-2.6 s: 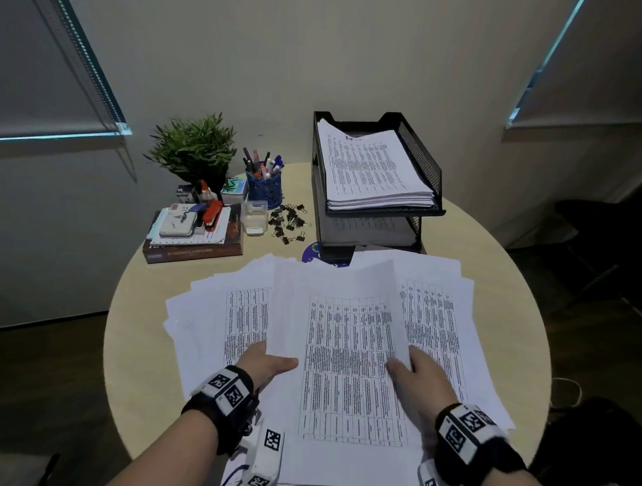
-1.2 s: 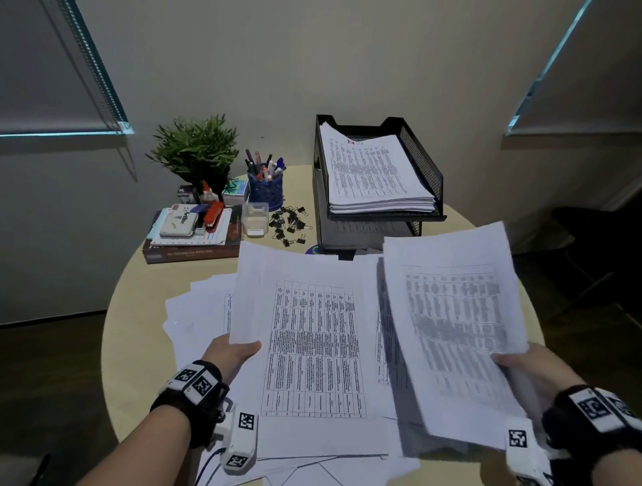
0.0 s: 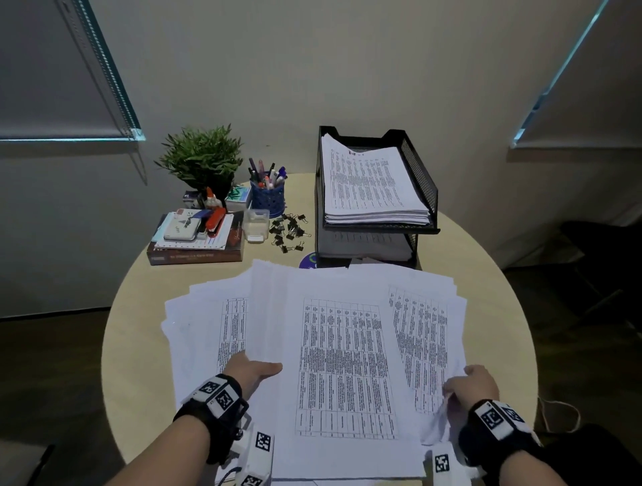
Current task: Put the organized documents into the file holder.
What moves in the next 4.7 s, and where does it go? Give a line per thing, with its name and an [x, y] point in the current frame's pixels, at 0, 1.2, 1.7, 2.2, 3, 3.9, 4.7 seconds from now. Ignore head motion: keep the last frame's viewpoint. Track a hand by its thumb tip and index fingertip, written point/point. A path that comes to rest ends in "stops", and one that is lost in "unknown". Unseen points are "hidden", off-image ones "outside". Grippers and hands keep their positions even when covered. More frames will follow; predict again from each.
stack of printed papers: [336, 369] [320, 374] [336, 370] [329, 369] [337, 373] [368, 233] [360, 280]
printed paper sheet: [421, 351] [348, 375] hidden hidden hidden hidden hidden
printed paper sheet: hidden [425, 339] [425, 339] [425, 347] [370, 363] hidden hidden
left hand: [286, 365]/[263, 360] [290, 352]/[275, 348] [293, 371]/[286, 356] [286, 364]/[281, 350] [298, 342]/[261, 347] [319, 263]/[308, 250] [330, 258]/[323, 243]
right hand: [450, 388]/[464, 374] [394, 389]/[404, 369] [426, 370]/[452, 366] [478, 377]/[472, 374] [427, 382]/[433, 370] [398, 279]/[409, 283] [396, 276]/[404, 263]

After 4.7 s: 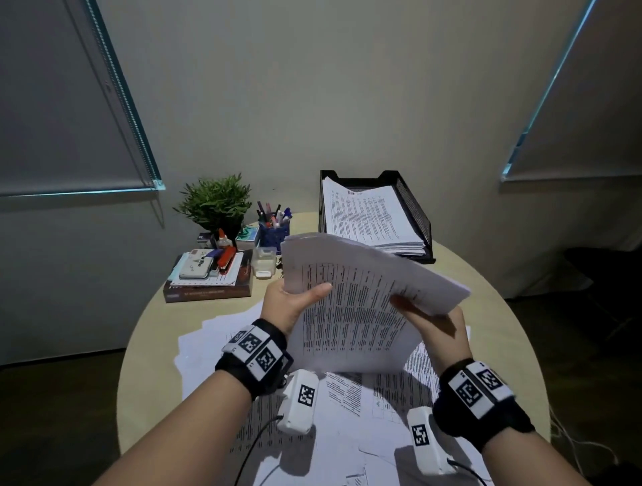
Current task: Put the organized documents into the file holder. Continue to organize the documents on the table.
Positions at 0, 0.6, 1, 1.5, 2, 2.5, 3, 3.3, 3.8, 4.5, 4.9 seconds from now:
stack of printed papers: [359, 306] [366, 295] [367, 320] [376, 365] [364, 299] [368, 278] stops
stack of printed papers: hidden hidden hidden [262, 370] [262, 370] [262, 370] [262, 370] [262, 370] [277, 391] [302, 395] [306, 397]
printed paper sheet: hidden hidden hidden hidden [405, 363] [405, 363] [405, 363] [405, 363] [416, 371] [419, 376] [455, 373]
left hand: [331, 287]/[325, 274] [336, 308]/[326, 295] [339, 347]/[331, 342] [325, 433]/[335, 421] [327, 325]/[332, 314] [326, 281]/[327, 280] [318, 297]/[312, 298] [294, 353]/[286, 349] [239, 392]/[210, 381] [255, 396]/[238, 393] [259, 393]/[241, 385]
right hand: [392, 302]/[398, 289] [388, 312]/[394, 298] [397, 351]/[405, 355] [400, 381]/[425, 377] [400, 325]/[392, 312] [398, 276]/[394, 277] [405, 291]/[415, 289] [405, 363]/[412, 357] [407, 411]/[452, 391] [451, 411]/[476, 404] [515, 410]/[507, 408]

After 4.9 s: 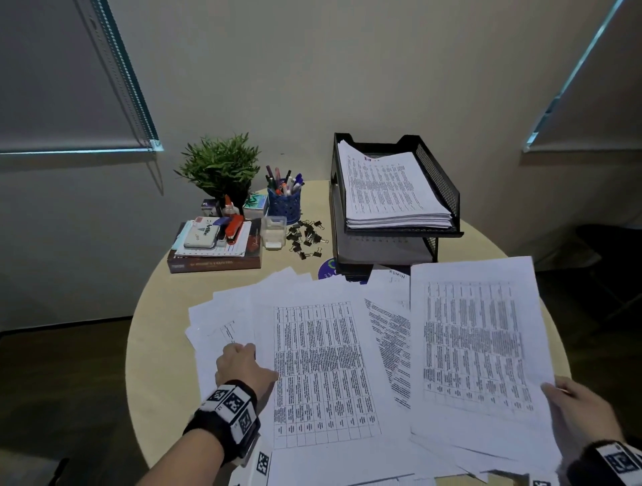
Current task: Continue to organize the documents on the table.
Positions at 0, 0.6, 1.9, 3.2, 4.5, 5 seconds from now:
stack of printed papers: [323, 373] hidden [361, 378] [368, 376] [298, 361] [326, 364]
printed paper sheet: hidden hidden hidden hidden [414, 346] [462, 333]

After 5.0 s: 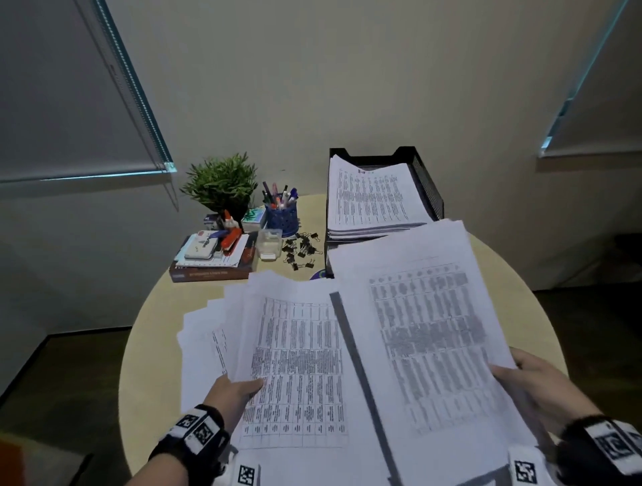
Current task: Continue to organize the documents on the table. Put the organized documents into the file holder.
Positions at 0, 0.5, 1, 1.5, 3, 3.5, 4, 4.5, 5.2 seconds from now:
stack of printed papers: [298, 373] [337, 379] [346, 346] [354, 290] [359, 271] [363, 284] [375, 320] [374, 350] [375, 264]
printed paper sheet: [431, 346] [370, 376] hidden hidden hidden hidden hidden hidden hidden
left hand: [261, 381]/[255, 385] [300, 357]/[258, 372] [317, 349]/[301, 342] [314, 288]/[308, 264] [329, 290]/[316, 264] [327, 311]/[319, 296] [345, 359]/[332, 353] [318, 416]/[336, 396] [337, 282]/[342, 272]
right hand: [487, 369]/[473, 358] [398, 383]/[426, 357] [385, 351]/[391, 341] [384, 298]/[399, 270] [384, 288]/[395, 268] [380, 315]/[394, 312] [398, 362]/[409, 362] [391, 374]/[420, 368] [417, 281]/[418, 275]

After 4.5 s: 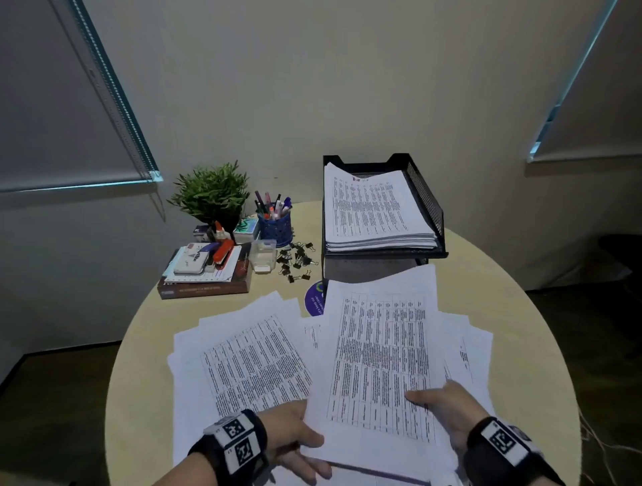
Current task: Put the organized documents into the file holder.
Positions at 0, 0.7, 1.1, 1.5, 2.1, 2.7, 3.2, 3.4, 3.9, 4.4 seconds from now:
stack of printed papers: [379, 369] [375, 276] stops
stack of printed papers: hidden [401, 402] [401, 402] [401, 402] [401, 402] [418, 391] [424, 386] [428, 381] [416, 390] [388, 388]
printed paper sheet: [256, 373] [256, 373] [256, 373] [256, 373] [256, 373] [256, 373] [248, 421] [254, 420] [372, 432] hidden
left hand: [324, 444]/[341, 420] [337, 295]/[341, 284] [321, 286]/[324, 279] [330, 305]/[322, 303] [332, 428]/[319, 379] outside/[326, 402] [327, 460]/[325, 413] [325, 420]/[327, 403] [420, 476]/[421, 446] [263, 403]/[231, 382]
right hand: [397, 393]/[424, 383] [418, 292]/[418, 286] [417, 284]/[417, 277] [420, 294]/[428, 305] [435, 406]/[472, 382] [465, 407]/[465, 406] [473, 416]/[466, 400] [478, 417]/[470, 398] [452, 382]/[451, 384] [439, 421]/[439, 399]

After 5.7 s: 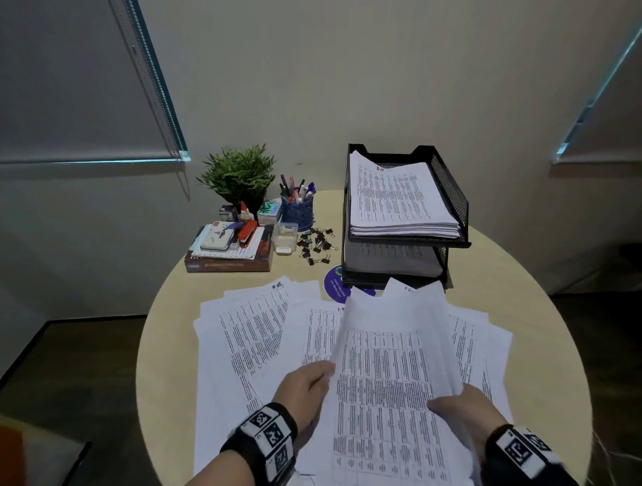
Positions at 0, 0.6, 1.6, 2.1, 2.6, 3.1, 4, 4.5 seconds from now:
stack of printed papers: [391, 396] [441, 396] [440, 387] [419, 395] [417, 391] [373, 377] [376, 298] [321, 322]
left hand: [323, 374]/[333, 362] [303, 359]/[300, 354] [240, 324]/[243, 314] [258, 359]/[248, 349] [217, 380]/[216, 359] [315, 358]/[308, 350] [351, 325]/[329, 331] [300, 336]/[296, 343]
right hand: [426, 402]/[431, 401] [481, 413]/[485, 406] [472, 397]/[479, 382] [461, 400]/[464, 392] [459, 401]/[465, 389] [416, 383]/[414, 368] [398, 336]/[403, 316] [463, 381]/[507, 374]

